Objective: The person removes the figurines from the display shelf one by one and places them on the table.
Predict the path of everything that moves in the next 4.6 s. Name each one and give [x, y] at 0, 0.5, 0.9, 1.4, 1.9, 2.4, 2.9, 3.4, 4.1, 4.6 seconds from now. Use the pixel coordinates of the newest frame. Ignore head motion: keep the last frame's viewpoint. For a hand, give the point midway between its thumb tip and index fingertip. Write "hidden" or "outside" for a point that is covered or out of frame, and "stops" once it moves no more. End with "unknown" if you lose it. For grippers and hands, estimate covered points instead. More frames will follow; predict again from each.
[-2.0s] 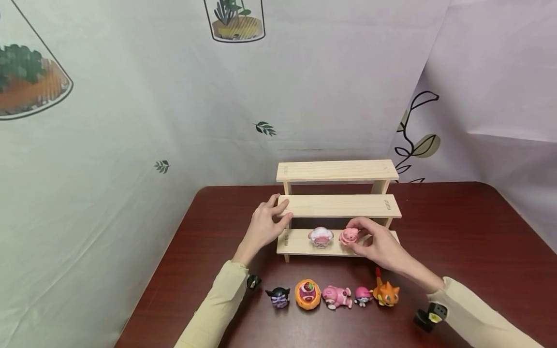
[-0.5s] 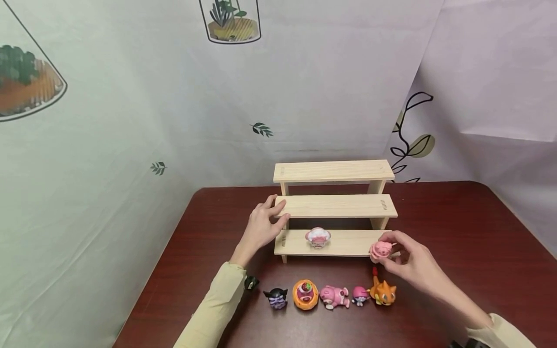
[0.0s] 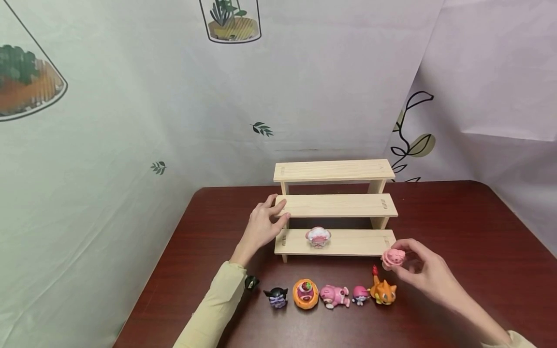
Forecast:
pink rose-shaped figurine: [393, 258] [404, 266] [407, 276] [407, 285] stops
right hand: [393, 263] [404, 272] [408, 281] [408, 290] [407, 291] [413, 290] [395, 255] [365, 244] [339, 241] [327, 239]

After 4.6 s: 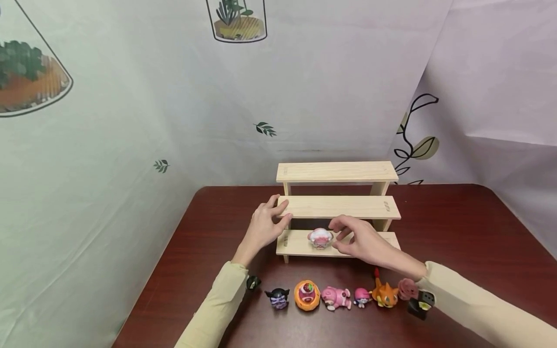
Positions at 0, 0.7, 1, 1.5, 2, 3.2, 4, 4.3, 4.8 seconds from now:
white and pink figurine: [320, 238] [320, 237] [320, 237] [320, 238] [324, 239] [370, 243] [403, 254] [411, 258] [426, 266]
right hand: [330, 240] [319, 239] [316, 239] [314, 241] [320, 243] [367, 247] [400, 257] [410, 261] [424, 269]

